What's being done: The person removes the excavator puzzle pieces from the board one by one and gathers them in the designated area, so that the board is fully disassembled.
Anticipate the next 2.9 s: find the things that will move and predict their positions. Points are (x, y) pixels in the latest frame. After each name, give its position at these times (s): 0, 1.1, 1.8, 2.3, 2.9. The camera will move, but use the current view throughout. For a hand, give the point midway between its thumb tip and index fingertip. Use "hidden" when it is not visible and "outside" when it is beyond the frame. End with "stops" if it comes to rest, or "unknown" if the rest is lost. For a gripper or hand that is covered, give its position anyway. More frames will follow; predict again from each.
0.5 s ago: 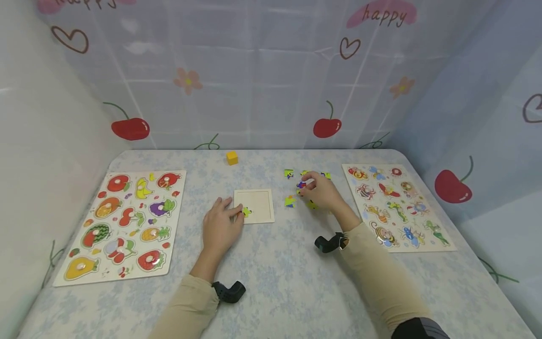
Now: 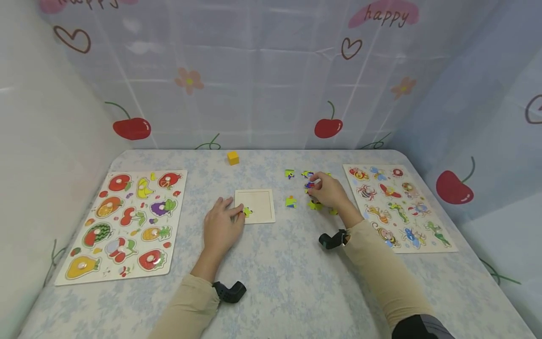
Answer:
lime green and orange jigsaw piece: (246, 212) (246, 212) (244, 212) (251, 203) (289, 189)
right hand: (311, 186) (273, 197) (249, 212) (257, 203) (294, 187)

